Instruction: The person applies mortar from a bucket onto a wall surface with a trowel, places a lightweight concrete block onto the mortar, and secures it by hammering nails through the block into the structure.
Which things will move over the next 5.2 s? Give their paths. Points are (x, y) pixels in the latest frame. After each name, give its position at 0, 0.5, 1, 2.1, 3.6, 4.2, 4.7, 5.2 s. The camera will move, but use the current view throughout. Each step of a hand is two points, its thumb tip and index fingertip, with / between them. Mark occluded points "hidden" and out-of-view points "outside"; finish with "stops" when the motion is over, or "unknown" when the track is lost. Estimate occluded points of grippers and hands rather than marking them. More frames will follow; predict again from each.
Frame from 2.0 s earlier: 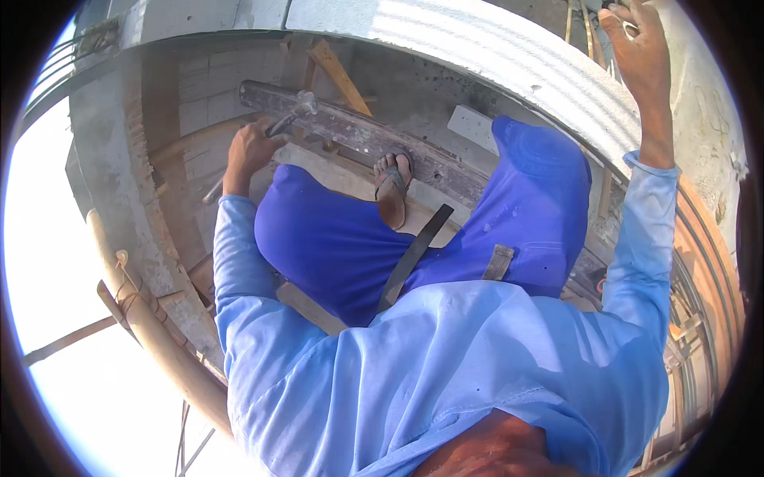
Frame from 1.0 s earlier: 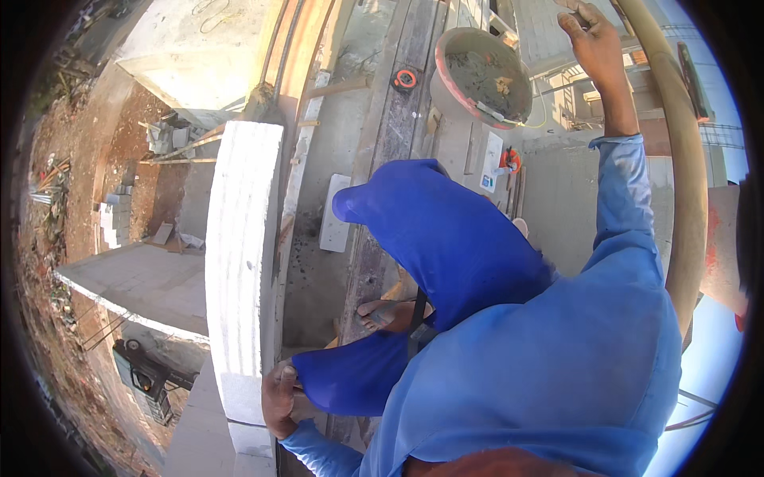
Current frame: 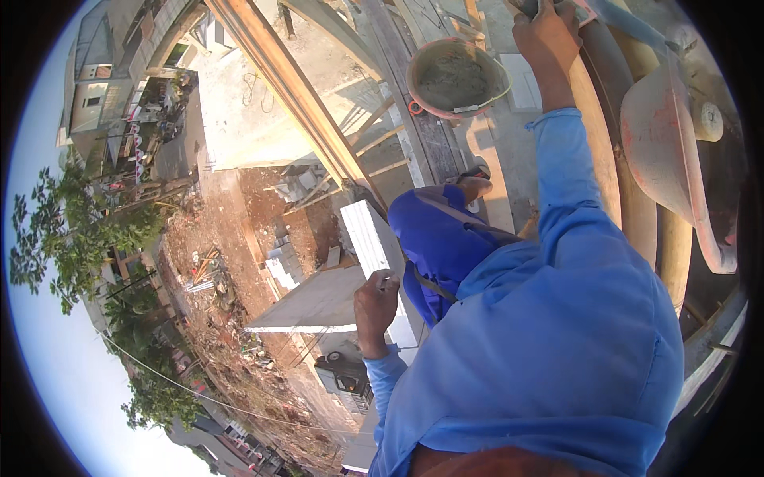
metal hammer: (383, 284) (385, 303) (530, 91) hidden hidden hidden hidden hidden
pale cement-coated bucket with yellow handle: (668, 149) (668, 149) (668, 149) (668, 149) hidden outside (368, 18) (410, 6)
wooden-handled trowel: (707, 120) (707, 120) (707, 120) (707, 120) (707, 120) outside (376, 48) (384, 44)
left hand: (396, 277)/(390, 272) (400, 300)/(393, 290) (551, 99)/(537, 84) outside unknown
right hand: (530, 18)/outside (512, 31)/outside (542, 185)/(556, 149) (554, 215)/(569, 190) (542, 176)/(557, 148) (540, 10)/outside (495, 1)/outside outside

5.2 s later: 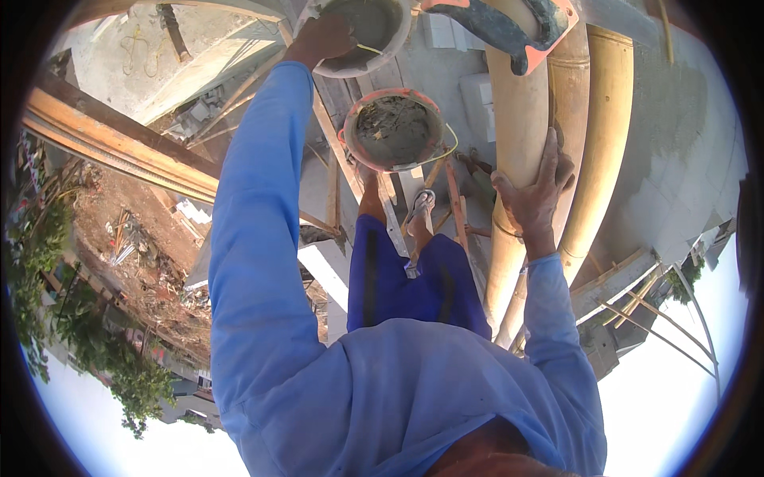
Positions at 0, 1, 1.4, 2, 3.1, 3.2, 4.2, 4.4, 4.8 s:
pale cement-coated bucket with yellow handle: (356, 29) (352, 42) (352, 42) (352, 42) (352, 42) (352, 42) (351, 56) (361, 55) (360, 53)
wooden-handled trowel: (312, 71) (322, 34) (320, 26) (329, 57) (330, 67) (330, 68) (316, 97) (330, 73) (322, 125)
left hand: (353, 40)/(343, 31) (320, 49)/(316, 45) (334, 49)/(326, 43) (337, 94)/(325, 88) (339, 106)/(340, 101) (336, 104)/(339, 100) (333, 122)/(324, 110) (328, 101)/(319, 95) (328, 155)/(319, 144)
right hand: (497, 179)/(551, 131) (507, 183)/(557, 133) (510, 184)/(562, 137) (495, 176)/(556, 130) (382, 121)/(381, 103) (374, 110)/(373, 92) (393, 23)/(401, 21) (407, 22)/(412, 23) (415, 26)/(412, 30)

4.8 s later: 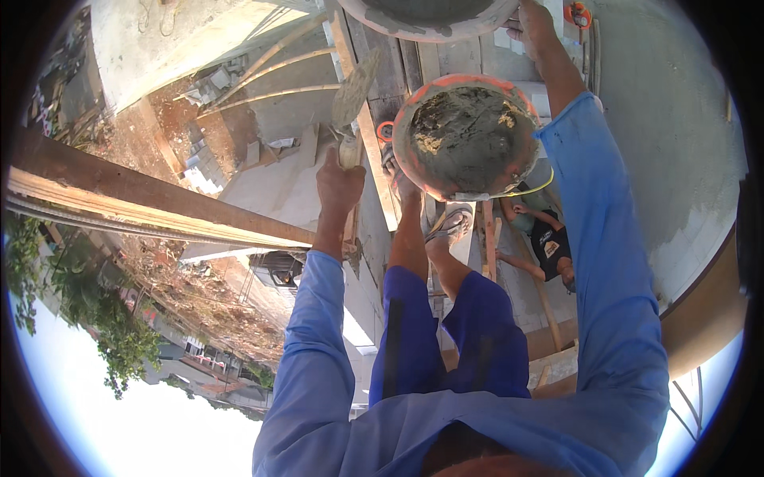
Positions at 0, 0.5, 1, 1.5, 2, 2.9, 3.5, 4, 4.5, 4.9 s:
wooden-handled trowel: (350, 110) (385, 147) (461, 167) (438, 161) (451, 165) (424, 160) (420, 157) (470, 168) (373, 222) (296, 320)
left hand: (357, 159)/(345, 141) (383, 193)/(366, 173) (442, 189)/(436, 176) (414, 183)/(403, 182) (427, 186)/(419, 179) (394, 186)/(390, 167) (398, 162)/(394, 158) (438, 189)/(441, 170) (354, 269)/(348, 250) (329, 356)/(325, 349)
right hand: outside/(508, 1) (538, 28)/(554, 30) (553, 164)/(529, 154) (548, 164)/(529, 156) (545, 167)/(527, 159) (551, 168)/(528, 158) (546, 170)/(530, 161) (556, 172)/(536, 161) (564, 314)/(588, 280) (618, 341)/(690, 324)

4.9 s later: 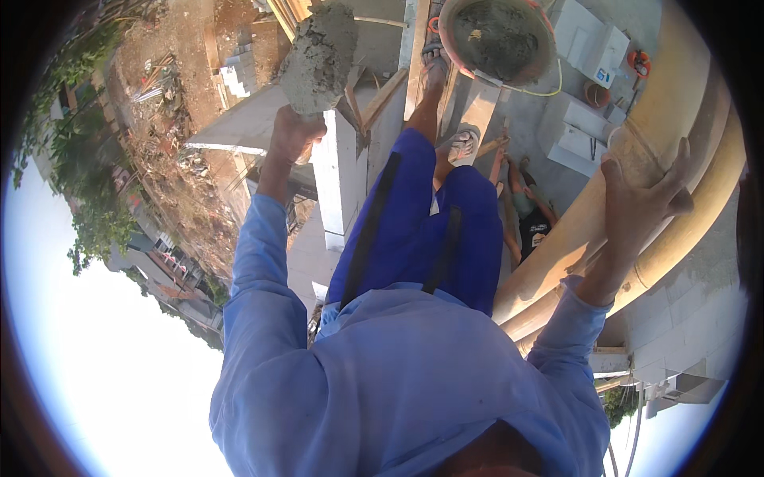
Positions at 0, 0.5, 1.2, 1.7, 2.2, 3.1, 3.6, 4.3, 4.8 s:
wooden-handled trowel: (315, 74) (310, 156) (325, 149) (357, 107) (381, 99) (360, 145) (360, 150) (356, 154) (368, 148)
left hand: (320, 126)/(320, 121) (335, 197)/(330, 194) (342, 188)/(337, 180) (363, 141)/(357, 132) (394, 124)/(389, 122) (373, 149)/(376, 152) (381, 164)/(384, 166) (365, 155)/(369, 161) (375, 166)/(376, 166)
right hand: (611, 159)/(680, 137) (609, 139)/(676, 116) (631, 134)/(691, 109) (659, 157)/(710, 134) (300, 95)/(280, 89) (329, 141)/(314, 149) stops

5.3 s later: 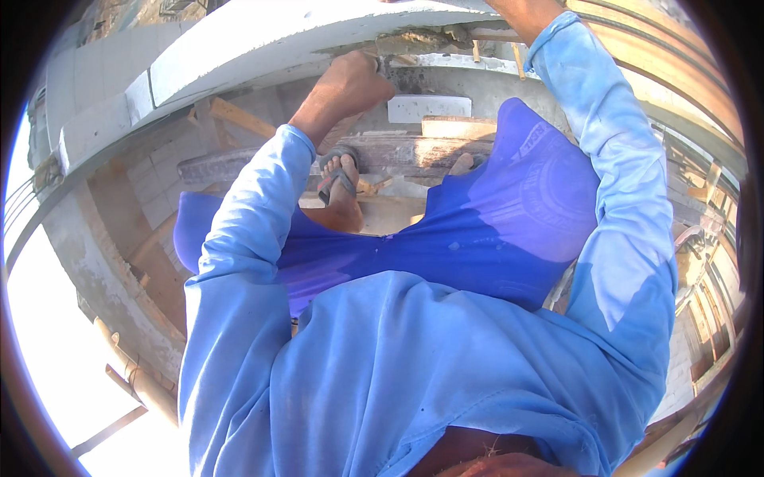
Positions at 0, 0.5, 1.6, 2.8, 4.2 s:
wooden-handled trowel: (392, 54) (329, 60) (354, 67) (416, 57) (624, 244)
left hand: (382, 90)/(369, 85) (331, 116)/(319, 124) (324, 94)/(321, 82) (424, 81)/(417, 71) (651, 204)/(650, 205)
right hand: outside outside outside outside (580, 334)/(577, 330)

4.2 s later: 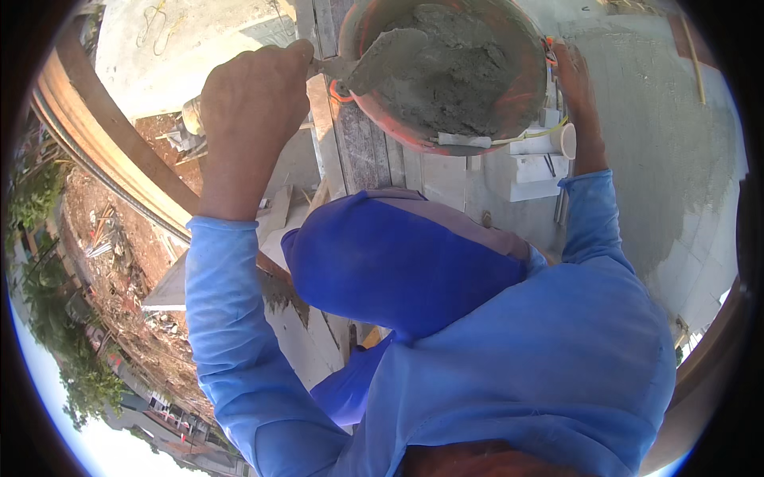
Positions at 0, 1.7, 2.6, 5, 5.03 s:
wooden-handled trowel: (364, 66) (288, 228) (276, 272) (390, 65) (395, 58)
left hand: (278, 76)/(285, 64) (315, 248)/(303, 247) (306, 279)/(306, 276) (321, 53)/(322, 50) (331, 49)/(332, 47)
right hand: (555, 43)/(552, 38) (146, 336)/(135, 304) (239, 318)/(226, 323) (549, 52)/(540, 57) (547, 54)/(534, 61)

